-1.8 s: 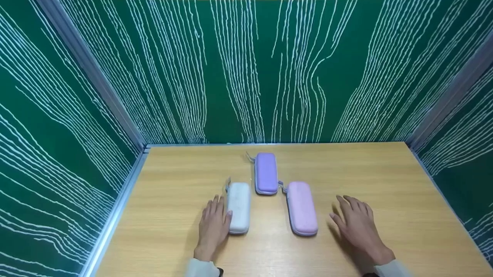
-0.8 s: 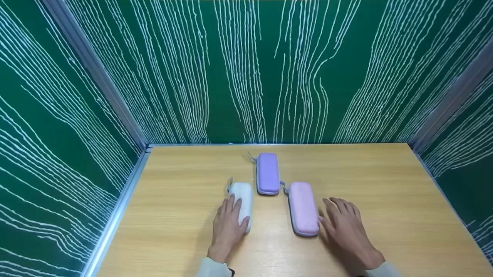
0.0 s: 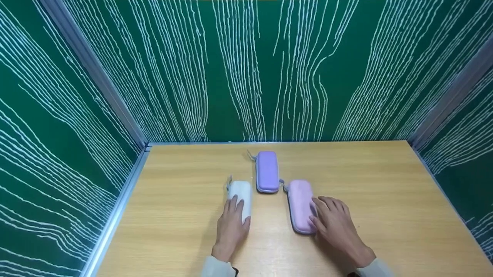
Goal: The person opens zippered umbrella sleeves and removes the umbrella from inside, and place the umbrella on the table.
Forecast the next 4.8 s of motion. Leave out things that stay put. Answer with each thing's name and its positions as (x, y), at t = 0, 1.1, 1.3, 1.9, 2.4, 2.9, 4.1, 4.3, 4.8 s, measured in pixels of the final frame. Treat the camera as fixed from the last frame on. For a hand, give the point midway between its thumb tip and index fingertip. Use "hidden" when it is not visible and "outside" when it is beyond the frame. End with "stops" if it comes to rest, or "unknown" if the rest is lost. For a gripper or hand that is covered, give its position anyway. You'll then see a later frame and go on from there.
left hand: (255, 207) (256, 208) (256, 208) (255, 208) (253, 210) (252, 209) (244, 208) stops
right hand: (322, 206) (307, 206) (305, 206) (299, 207) (294, 206) (288, 205) (269, 193) (266, 193) (262, 190)

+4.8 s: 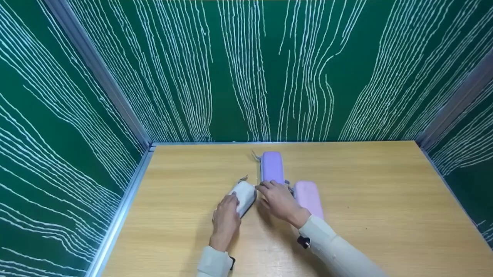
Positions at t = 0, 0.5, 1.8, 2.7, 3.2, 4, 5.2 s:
left hand: (248, 207) (245, 205) (245, 200) (240, 201) (239, 204) stops
right hand: (267, 191) (263, 188) (261, 187) stops

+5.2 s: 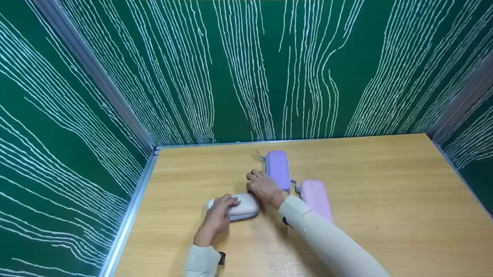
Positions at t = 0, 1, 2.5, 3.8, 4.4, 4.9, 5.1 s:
right hand: (263, 188) (262, 188) (270, 195) (273, 201) stops

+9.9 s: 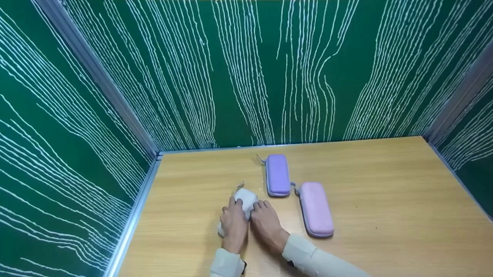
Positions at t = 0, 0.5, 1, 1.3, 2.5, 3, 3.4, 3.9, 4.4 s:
left hand: (252, 205) (251, 203) (251, 203) (251, 203) (251, 201) (251, 200) (254, 210) (256, 220) (258, 215)
right hand: (265, 212) (264, 211) (263, 212) (262, 212) (261, 220) (261, 222) (263, 222) (264, 221) (267, 218)

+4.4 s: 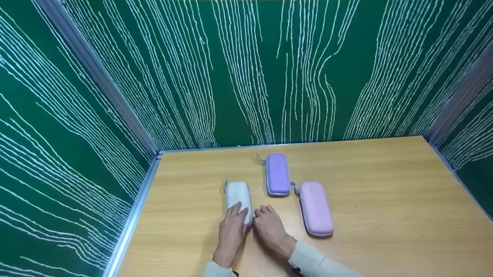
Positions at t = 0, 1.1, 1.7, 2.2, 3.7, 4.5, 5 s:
left hand: (257, 215) (259, 210) (259, 209) (259, 209) (260, 205) (263, 209) (263, 207)
right hand: (266, 218) (270, 215) (271, 216) (271, 217) (269, 218) (274, 217) (276, 216)

